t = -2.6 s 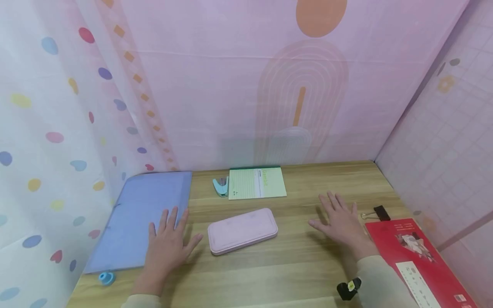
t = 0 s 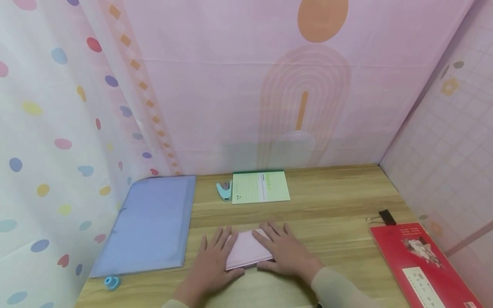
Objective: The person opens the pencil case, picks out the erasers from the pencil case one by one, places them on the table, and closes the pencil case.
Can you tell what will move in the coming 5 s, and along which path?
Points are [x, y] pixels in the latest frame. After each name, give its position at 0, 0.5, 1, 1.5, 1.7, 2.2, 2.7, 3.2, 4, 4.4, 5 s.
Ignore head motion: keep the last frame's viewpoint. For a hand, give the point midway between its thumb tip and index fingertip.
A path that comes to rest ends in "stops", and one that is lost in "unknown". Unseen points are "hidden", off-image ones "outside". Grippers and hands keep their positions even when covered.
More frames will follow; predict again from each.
pink pencil case: [247, 249] [247, 251] [248, 251] [248, 250] [248, 251] [248, 250] [243, 251] [245, 251] [244, 249] [244, 241] [245, 238]
left hand: [231, 248] [233, 250] [234, 250] [233, 250] [234, 250] [233, 251] [209, 255] [204, 257] [210, 255] stops
right hand: [243, 246] [243, 249] [243, 249] [244, 249] [244, 249] [243, 249] [254, 250] [258, 246] [254, 225] [252, 212] unknown

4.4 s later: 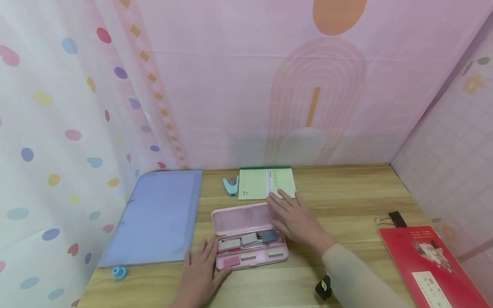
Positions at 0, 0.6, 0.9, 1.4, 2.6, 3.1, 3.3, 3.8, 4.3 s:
long white eraser: [230, 244] [230, 244] [230, 244] [230, 244] [229, 245] [243, 237] [266, 230] [316, 217] [323, 216]

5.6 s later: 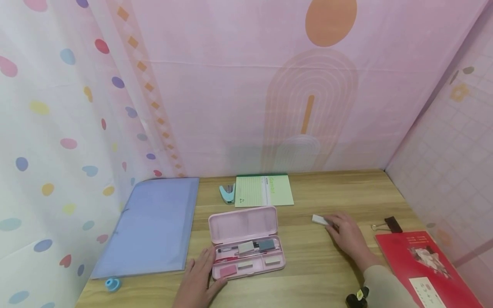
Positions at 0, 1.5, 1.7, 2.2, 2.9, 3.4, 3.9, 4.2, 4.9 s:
light gray eraser: [246, 247] [244, 249] [243, 249] [243, 249] [299, 230] [308, 232] stops
right hand: [313, 221] [235, 246] [234, 247] [234, 247] [288, 230] [298, 232] [299, 232] [298, 229] [260, 243]

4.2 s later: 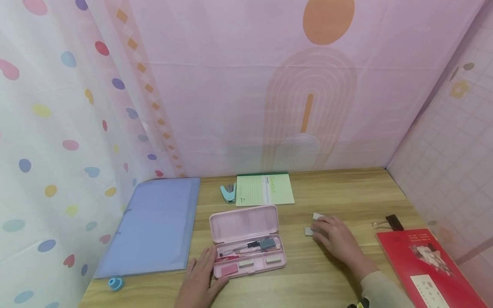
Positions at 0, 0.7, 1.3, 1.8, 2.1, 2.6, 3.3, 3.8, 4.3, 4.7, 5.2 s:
dark blue-gray eraser: [267, 244] [267, 244] [267, 244] [265, 245] [265, 244] [267, 244] [325, 239] [338, 234] stops
right hand: [299, 228] [261, 242] [257, 243] [256, 243] [255, 243] [256, 243] [313, 237] [326, 233] [325, 234] [325, 233] [286, 234]

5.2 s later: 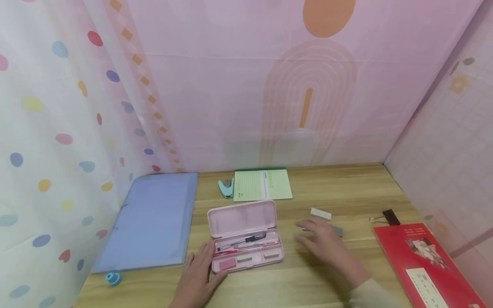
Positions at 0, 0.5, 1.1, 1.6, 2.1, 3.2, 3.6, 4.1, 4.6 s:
small white eraser: [244, 258] [244, 258] [242, 259] [242, 258] [251, 253] [324, 247] stops
right hand: [284, 229] [233, 254] [231, 258] [231, 258] [241, 252] [313, 246] [312, 246] [311, 244] [307, 242]

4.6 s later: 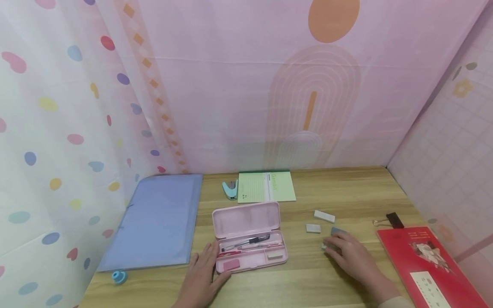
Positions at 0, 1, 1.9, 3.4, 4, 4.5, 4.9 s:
small white eraser: [275, 254] [272, 255] [272, 254] [349, 218] stops
right hand: [311, 244] [260, 254] [259, 254] [334, 218] stops

